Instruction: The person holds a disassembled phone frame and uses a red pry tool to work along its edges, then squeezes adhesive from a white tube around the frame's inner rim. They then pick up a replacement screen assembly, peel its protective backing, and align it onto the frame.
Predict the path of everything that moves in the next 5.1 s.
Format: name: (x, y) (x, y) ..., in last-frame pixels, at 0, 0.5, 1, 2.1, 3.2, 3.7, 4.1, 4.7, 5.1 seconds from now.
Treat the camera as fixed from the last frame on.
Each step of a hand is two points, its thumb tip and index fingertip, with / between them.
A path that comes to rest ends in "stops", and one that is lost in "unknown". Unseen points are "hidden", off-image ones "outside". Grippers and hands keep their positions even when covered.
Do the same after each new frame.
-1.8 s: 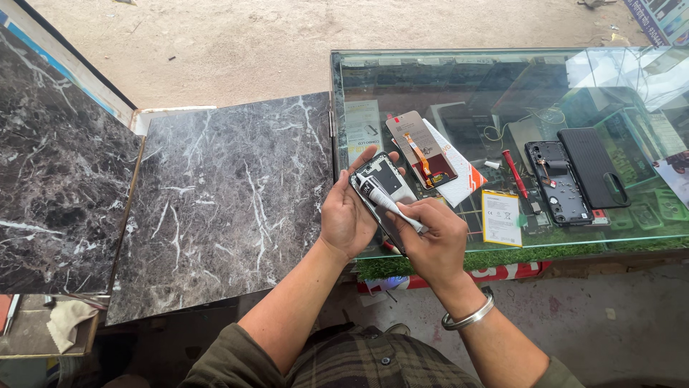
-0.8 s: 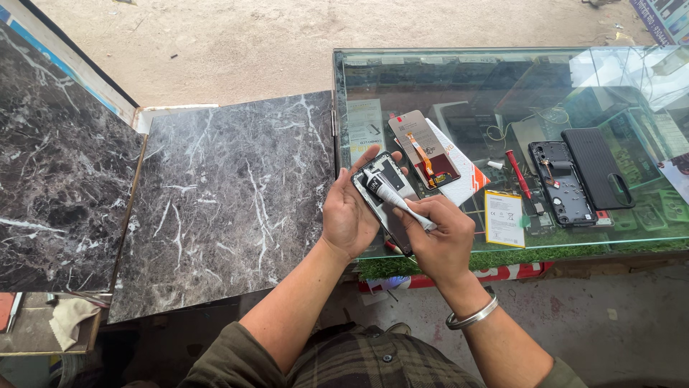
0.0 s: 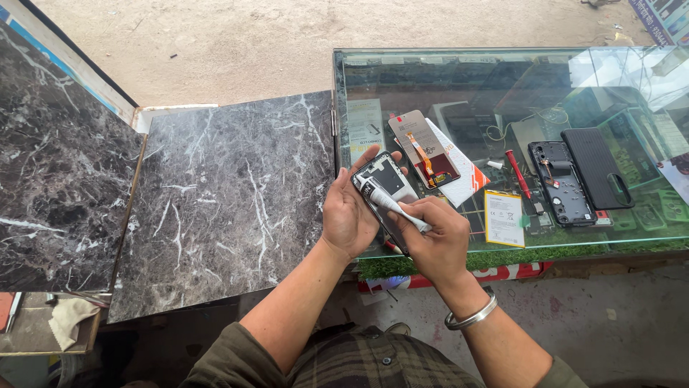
white adhesive tube: (391, 205) (392, 205) (391, 205) (391, 209) (410, 189) stops
left hand: (342, 165)/(378, 145) (341, 165)/(379, 145) (342, 165)/(378, 145) (341, 166)/(378, 145) (376, 211)/(376, 146) stops
right hand: (394, 213)/(401, 206) (394, 215)/(400, 206) (395, 215)/(401, 206) (397, 219)/(403, 208) (412, 202)/(421, 198) stops

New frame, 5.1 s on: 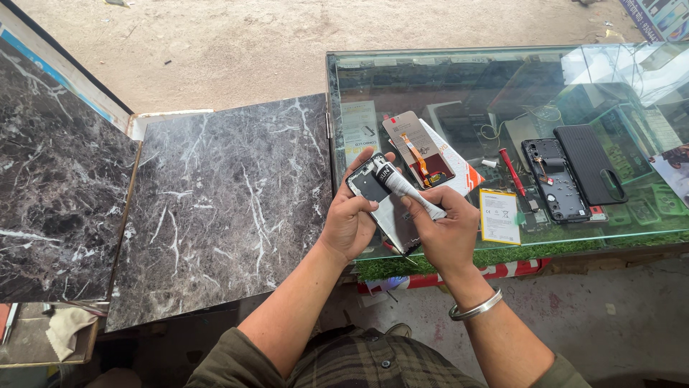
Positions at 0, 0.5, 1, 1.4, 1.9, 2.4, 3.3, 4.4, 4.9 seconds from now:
black and silver phone frame: (389, 205) (389, 204) (389, 205) (389, 205) (389, 205) (388, 205) (388, 204) (388, 199) (414, 201)
white adhesive tube: (408, 189) (409, 188) (410, 188) (408, 190) (408, 190) (409, 189) (411, 189) (440, 207) (454, 159)
left hand: (373, 210)/(372, 147) (373, 210)/(371, 147) (373, 209)/(372, 148) (373, 210)/(372, 149) (372, 210)/(371, 148) (372, 210)/(372, 150) (372, 210)/(372, 149) (361, 199)/(357, 149) (316, 168)/(389, 166)
right hand: (407, 199)/(415, 199) (409, 199)/(418, 199) (410, 197)/(418, 198) (408, 199)/(416, 200) (408, 199)/(417, 201) (408, 199)/(417, 201) (410, 198)/(420, 201) (451, 217)/(443, 205) (463, 165)/(453, 159)

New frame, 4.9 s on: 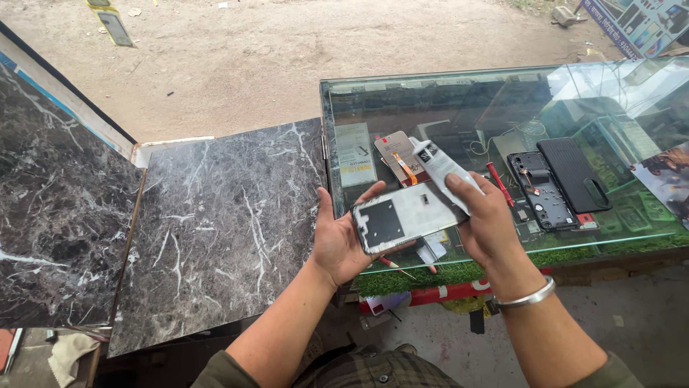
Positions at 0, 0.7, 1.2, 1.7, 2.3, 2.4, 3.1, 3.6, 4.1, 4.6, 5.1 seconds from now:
black and silver phone frame: (409, 216) (384, 200) (387, 202) stops
white adhesive tube: (446, 175) (411, 234) (385, 242) (384, 243) (384, 244) (387, 242) (386, 243) (388, 239) (390, 237) (392, 235) (397, 229)
right hand: (454, 179)/(445, 175) (420, 243)/(429, 233) (392, 253)/(397, 244) (391, 254)/(395, 246) (390, 254)/(394, 246) (390, 253)/(395, 246) (393, 252)/(397, 245) (395, 249)/(400, 243) (397, 245)/(402, 241) (398, 245)/(402, 240) (401, 241)/(405, 237)

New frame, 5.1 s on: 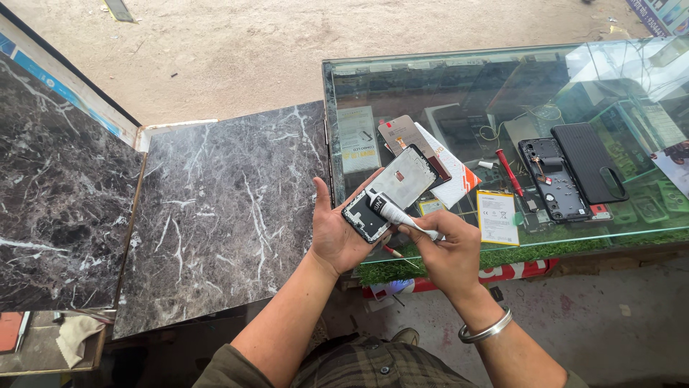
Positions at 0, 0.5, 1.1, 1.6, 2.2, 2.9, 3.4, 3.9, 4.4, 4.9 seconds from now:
white adhesive tube: (401, 217) (400, 216) (400, 215) (402, 212) (405, 209) (408, 206) (413, 201) (414, 198) stops
right hand: (404, 229)/(409, 225) (404, 228)/(409, 224) (405, 227)/(410, 222) (409, 224)/(414, 219) (412, 220)/(418, 216) (415, 217)/(419, 213) (420, 214)/(424, 211) (420, 212)/(427, 208) (422, 209)/(429, 206) (425, 205)/(433, 201)

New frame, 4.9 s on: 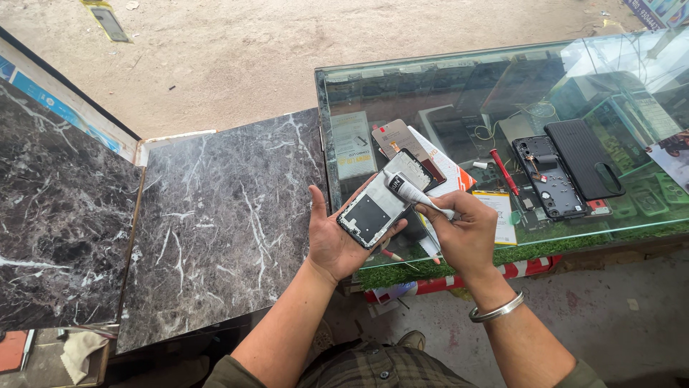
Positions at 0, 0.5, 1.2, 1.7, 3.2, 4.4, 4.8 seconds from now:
white adhesive tube: (416, 196) (416, 195) (421, 190) (423, 187) (427, 182) (429, 182) (440, 183)
right hand: (423, 206)/(431, 202) (424, 206)/(430, 201) (426, 202)/(433, 198) (428, 199)/(434, 196) (433, 192)/(440, 190) (432, 189)/(439, 188) (443, 193)/(452, 198)

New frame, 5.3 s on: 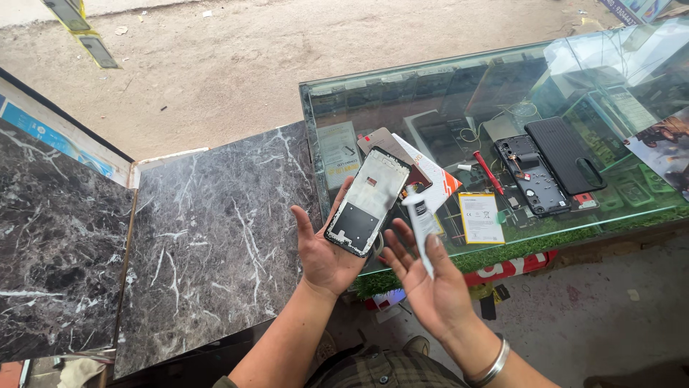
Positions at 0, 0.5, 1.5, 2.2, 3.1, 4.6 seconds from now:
white adhesive tube: (422, 226) (428, 215) (449, 201) (422, 201) (368, 206) (370, 205)
left hand: (287, 207)/(354, 177) (300, 206)/(342, 176) (300, 201)/(347, 180) (323, 189)/(365, 174) stops
right hand: (438, 233)/(410, 219) (441, 222)/(419, 210) (461, 209)/(441, 208) (424, 212)/(431, 204) (378, 217)/(383, 205) (381, 214)/(388, 204)

